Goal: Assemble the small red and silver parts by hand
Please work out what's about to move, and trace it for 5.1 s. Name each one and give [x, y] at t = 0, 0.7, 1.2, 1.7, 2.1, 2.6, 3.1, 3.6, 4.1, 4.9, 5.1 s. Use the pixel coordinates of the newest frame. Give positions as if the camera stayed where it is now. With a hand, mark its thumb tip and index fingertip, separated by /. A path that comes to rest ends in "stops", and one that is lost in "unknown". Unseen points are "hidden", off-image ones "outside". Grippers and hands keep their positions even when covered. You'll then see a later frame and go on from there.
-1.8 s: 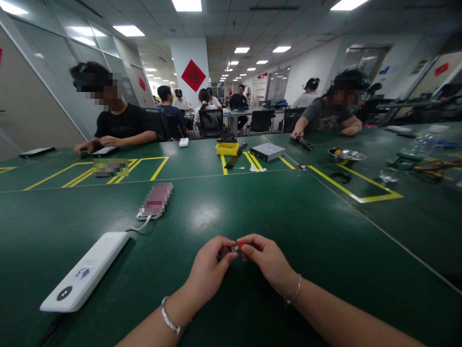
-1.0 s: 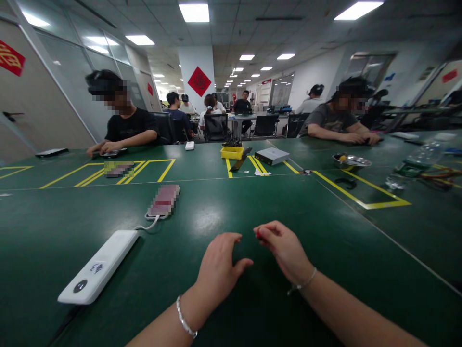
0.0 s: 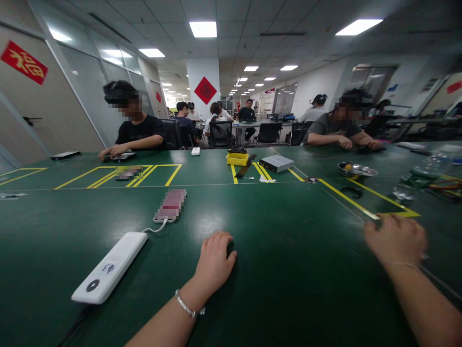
small red cap: hidden hidden hidden hidden [418, 254] [418, 254] hidden hidden hidden [250, 248] [249, 249]
left hand: [232, 252]/[234, 241] [243, 264]/[244, 244] [243, 264]/[245, 243] [243, 264]/[244, 243] [244, 259]/[245, 242] [248, 255]/[250, 252] [242, 248]/[242, 246] [245, 256]/[242, 249] [247, 259]/[245, 252] [241, 254]/[243, 254] [241, 253]/[243, 254]
right hand: [368, 222]/[372, 216] [367, 225]/[389, 226] unknown

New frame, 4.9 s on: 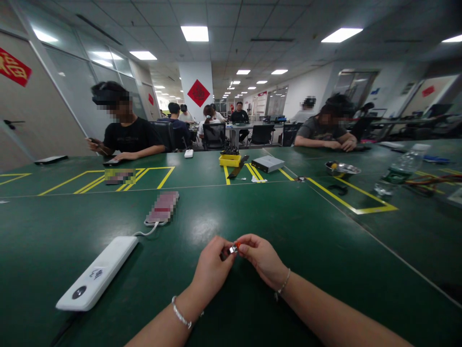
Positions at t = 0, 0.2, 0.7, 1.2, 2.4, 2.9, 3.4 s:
small red cap: [238, 246] [237, 247] [237, 244] [232, 244] hidden hidden [402, 246]
small silver and black plug: [232, 250] [232, 249] [232, 249] [228, 249] hidden hidden [408, 250]
left hand: [232, 253]/[233, 253] [232, 251]/[234, 253] [232, 251]/[233, 254] [229, 249]/[228, 255] [223, 245]/[224, 240] [224, 245]/[225, 243] [224, 247]/[226, 238]
right hand: [239, 247]/[238, 243] [237, 247]/[236, 243] [238, 246]/[236, 241] [238, 246]/[229, 242] [366, 226]/[365, 224] unknown

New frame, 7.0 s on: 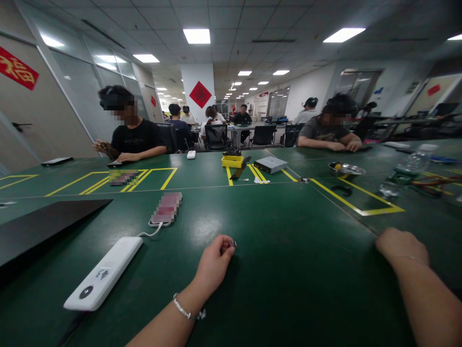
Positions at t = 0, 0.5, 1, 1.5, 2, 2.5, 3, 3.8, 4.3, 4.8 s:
small red cap: hidden hidden hidden [243, 243] [241, 248] [241, 246] [239, 243] hidden hidden [403, 249]
small silver and black plug: [233, 243] [236, 243] [228, 248] [234, 248] [234, 249] [236, 248] [233, 247] hidden hidden [409, 253]
left hand: [231, 248]/[235, 245] [233, 249]/[236, 245] [233, 251]/[232, 246] [234, 252]/[235, 248] [233, 252]/[237, 250] [235, 251]/[237, 248] [234, 250]/[235, 248] [229, 249]/[228, 238] [228, 249]/[229, 244] [230, 251]/[231, 236]
right hand: [375, 231]/[368, 232] [245, 237]/[244, 234] [244, 246]/[243, 239] [243, 251]/[244, 241] [240, 251]/[241, 240] [242, 246]/[242, 242] [246, 244]/[237, 241] [342, 216]/[339, 217] [392, 236]/[394, 242] [289, 224]/[283, 213]

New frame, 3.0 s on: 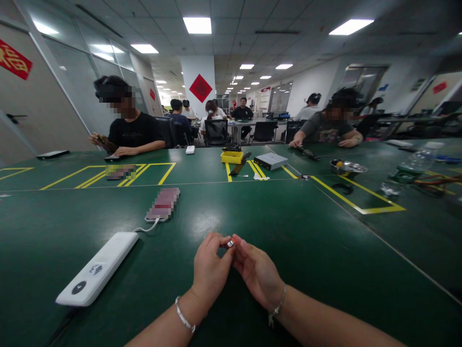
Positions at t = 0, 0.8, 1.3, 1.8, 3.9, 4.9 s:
small red cap: [235, 241] hidden hidden [405, 249] hidden hidden
small silver and black plug: [230, 244] hidden hidden [410, 253] hidden [231, 241]
left hand: [231, 247]/[232, 245] [227, 245]/[225, 235] [225, 246]/[226, 240] [228, 248]/[229, 233] [235, 253]/[236, 243] [228, 244]/[232, 240]
right hand: [243, 241]/[234, 238] [341, 214]/[339, 215] [391, 235]/[393, 241] [288, 221]/[282, 210] [356, 219]/[354, 222] [364, 224]/[370, 219]

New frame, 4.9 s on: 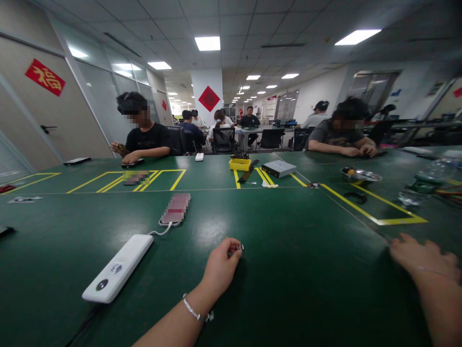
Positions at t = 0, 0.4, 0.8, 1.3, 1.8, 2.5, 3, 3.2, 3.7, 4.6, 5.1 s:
small red cap: hidden hidden [280, 242] [266, 260] [257, 258] [259, 251] [255, 258] [255, 258] [252, 254] hidden hidden
small silver and black plug: [240, 248] [242, 248] [239, 249] [243, 250] [239, 254] [241, 257] [247, 259] [247, 259] hidden hidden hidden
left hand: [239, 251]/[242, 247] [241, 253]/[242, 249] [242, 253]/[240, 249] [244, 255]/[245, 250] [241, 258]/[241, 253] [239, 260]/[243, 258] [246, 262]/[249, 261] [247, 262]/[251, 261] [242, 259]/[247, 260] [236, 257]/[239, 245] [236, 259]/[240, 252]

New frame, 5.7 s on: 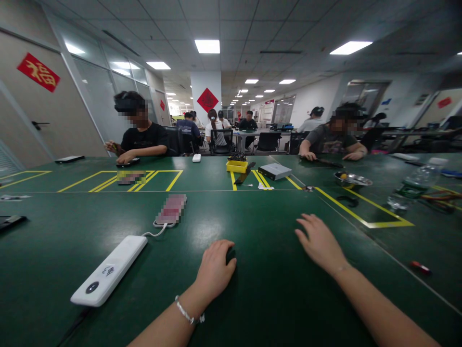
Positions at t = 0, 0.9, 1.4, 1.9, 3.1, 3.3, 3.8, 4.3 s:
small red cap: [415, 265] hidden hidden hidden hidden hidden [252, 254] [251, 251]
small silver and black plug: [424, 270] hidden hidden hidden [235, 248] [237, 251] [236, 251] [239, 253]
left hand: [233, 260]/[236, 246] [237, 267]/[238, 244] [237, 268]/[239, 245] [238, 266]/[239, 245] [237, 251]/[237, 255] [239, 255]/[237, 255] [238, 253]/[241, 252] [240, 258]/[242, 254]
right hand: [298, 232]/[297, 222] [375, 245]/[386, 239] unknown

